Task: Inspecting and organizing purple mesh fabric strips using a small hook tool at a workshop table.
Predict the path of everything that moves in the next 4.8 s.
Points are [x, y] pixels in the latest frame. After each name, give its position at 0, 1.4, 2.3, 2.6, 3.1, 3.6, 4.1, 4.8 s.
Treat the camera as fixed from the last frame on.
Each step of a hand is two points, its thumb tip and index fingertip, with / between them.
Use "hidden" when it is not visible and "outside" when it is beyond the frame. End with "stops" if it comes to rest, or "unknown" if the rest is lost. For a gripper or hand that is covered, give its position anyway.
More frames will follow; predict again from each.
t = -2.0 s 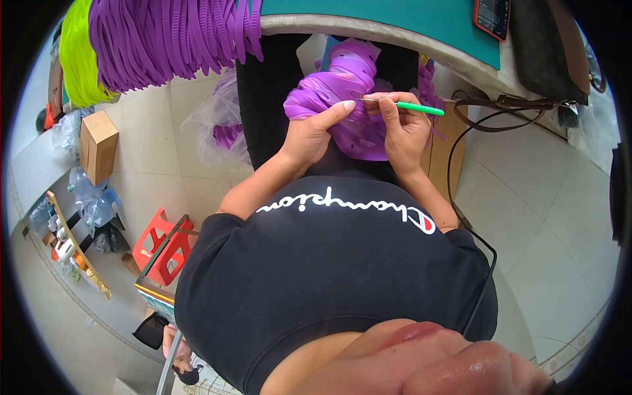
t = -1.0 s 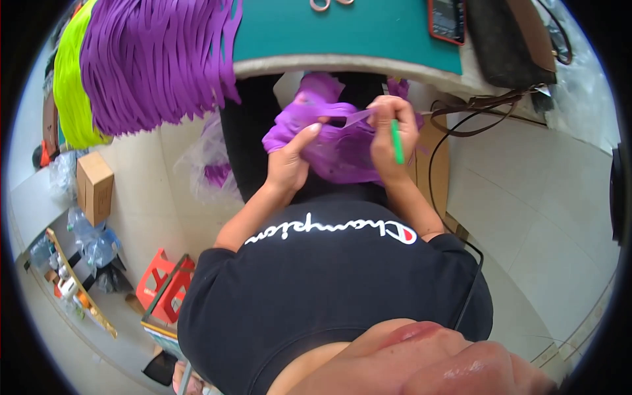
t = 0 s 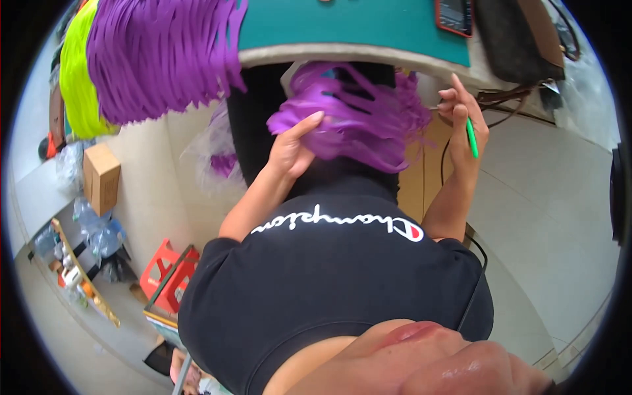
green-handled hook tool: [470, 133] [398, 123] [551, 183] [489, 129] [438, 116] [394, 114] [383, 127] [415, 123]
bundle of purple mesh strips: [341, 118] [323, 110] [344, 113] [354, 114] [345, 110] [329, 109] [326, 108] [331, 112]
left hand: [318, 114]/[324, 102] [332, 119]/[331, 105] [298, 102]/[298, 91] [315, 115]/[320, 105] [339, 117]/[335, 99] stops
right hand: [457, 98]/[447, 79] [370, 113]/[365, 108] [557, 150]/[551, 151] [484, 109]/[486, 102] [413, 104]/[407, 102] [369, 110]/[364, 106] [359, 115]/[359, 112] [403, 88]/[400, 94]

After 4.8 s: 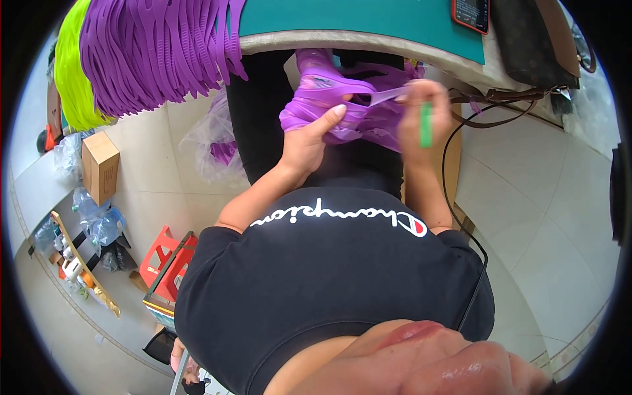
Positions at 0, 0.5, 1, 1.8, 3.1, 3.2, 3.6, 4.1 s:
green-handled hook tool: [426, 120] [556, 216] [508, 132] [404, 117] [552, 181] [517, 149] [415, 133] [403, 109]
bundle of purple mesh strips: [338, 104] [356, 103] [354, 108] [336, 100] [352, 100] [352, 100] [346, 99] [343, 98]
left hand: [346, 109]/[344, 91] [314, 96]/[306, 84] [325, 104]/[329, 93] [349, 115]/[342, 85] [316, 93]/[316, 82] [321, 102]/[322, 89] [356, 117]/[356, 97] [352, 114]/[350, 93]
right hand: [416, 83]/[412, 89] [569, 213]/[566, 206] [507, 110]/[507, 101] [370, 109]/[368, 108] [560, 155]/[555, 152] [511, 126]/[511, 125] [390, 104]/[377, 108] [378, 104]/[371, 104]

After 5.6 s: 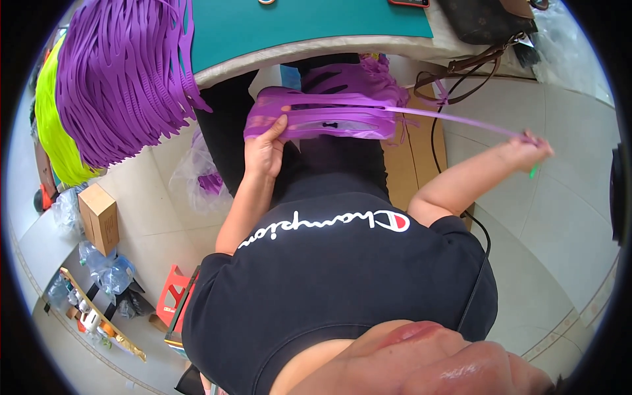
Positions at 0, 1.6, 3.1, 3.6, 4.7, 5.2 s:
green-handled hook tool: [533, 170] [454, 96] [357, 120] [483, 111] [548, 152] [365, 134]
bundle of purple mesh strips: [324, 111] [321, 105] [296, 108] [309, 102] [314, 108] [287, 115]
left hand: [283, 116]/[275, 101] [288, 125]/[283, 107] [308, 132]/[303, 115] [293, 127]/[285, 113] [274, 138]/[261, 114] [244, 144]/[237, 132]
right hand: [549, 145]/[542, 143] [435, 74]/[427, 63] [328, 114]/[327, 111] [470, 79]/[456, 81] [546, 133]/[543, 128] [353, 129]/[362, 116]

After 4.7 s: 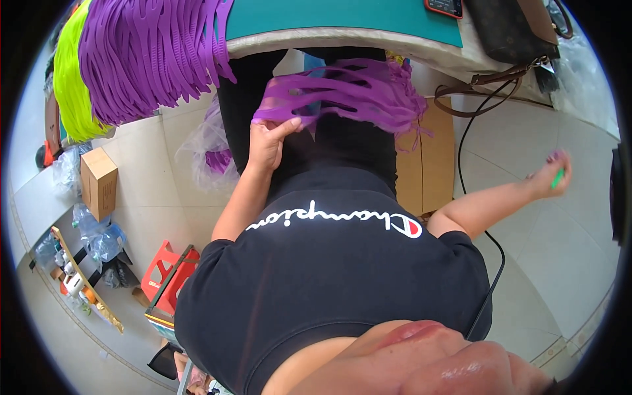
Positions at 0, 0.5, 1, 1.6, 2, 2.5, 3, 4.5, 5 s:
green-handled hook tool: [558, 177] [385, 132] [448, 184] [385, 144] [362, 123] [371, 112] [404, 78] [403, 68] [423, 96]
bundle of purple mesh strips: [341, 97] [313, 99] [334, 132] [317, 160] [303, 157] [313, 125] [330, 90] [323, 98] [331, 99]
left hand: [296, 120]/[286, 95] [266, 120]/[260, 107] [239, 113]/[259, 95] [298, 149]/[288, 116] [279, 128]/[277, 101] [301, 111]/[296, 93] [321, 68]/[319, 47] [329, 73]/[331, 63] [337, 103]/[334, 89]
right hand: [559, 158]/[556, 154] [374, 125]/[385, 114] [419, 184]/[439, 177] [339, 143]/[367, 137] [315, 128]/[343, 123] [325, 116]/[358, 106] [364, 56]/[368, 42] [364, 67]/[361, 65] [392, 58]/[395, 57]

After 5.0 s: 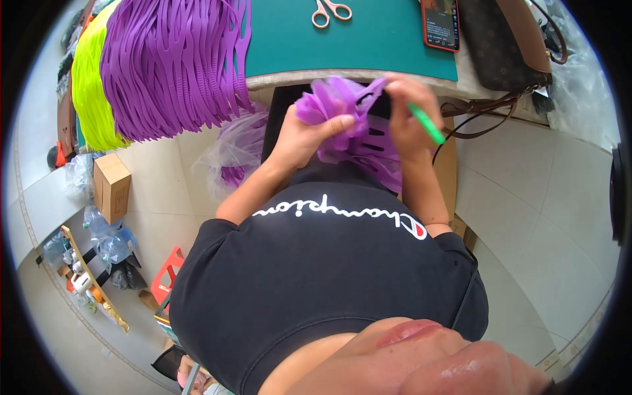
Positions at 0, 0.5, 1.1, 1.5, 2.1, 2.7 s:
green-handled hook tool: [422, 118] [431, 121] [393, 151] [382, 136] [428, 138] hidden
bundle of purple mesh strips: [346, 120] [345, 135] [336, 130] [332, 130] [360, 144] [346, 144]
single purple slotted strip: hidden hidden hidden hidden [366, 130] [448, 143]
left hand: [350, 123]/[348, 111] [352, 115]/[352, 113] [342, 97]/[346, 97] [340, 102]/[342, 103] [338, 119]/[337, 110] [281, 104]/[287, 102]
right hand: [397, 86]/[399, 85] [389, 106]/[390, 100] [360, 122]/[363, 113] [363, 117]/[362, 113] [388, 142]/[412, 138] [571, 199]/[566, 199]

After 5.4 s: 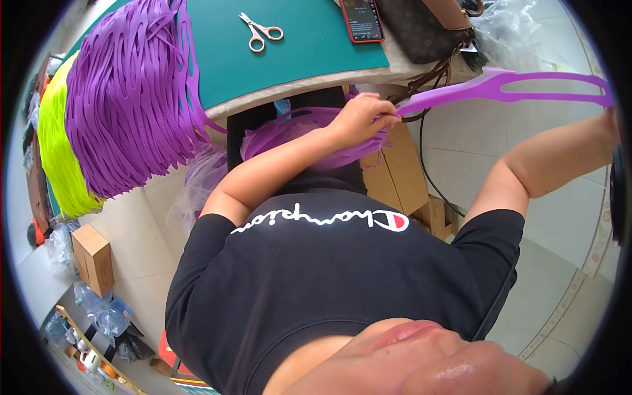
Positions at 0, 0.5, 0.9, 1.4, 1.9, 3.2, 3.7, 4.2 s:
single purple slotted strip: [489, 87] [363, 106] [362, 106] [358, 97] [361, 107] hidden hidden outside
left hand: [395, 121]/[396, 110] [371, 118]/[377, 118] [362, 112]/[375, 119] [351, 114]/[373, 112] [361, 121]/[374, 121] [315, 169]/[332, 163] [382, 115]/[375, 49] [246, 116]/[249, 95]

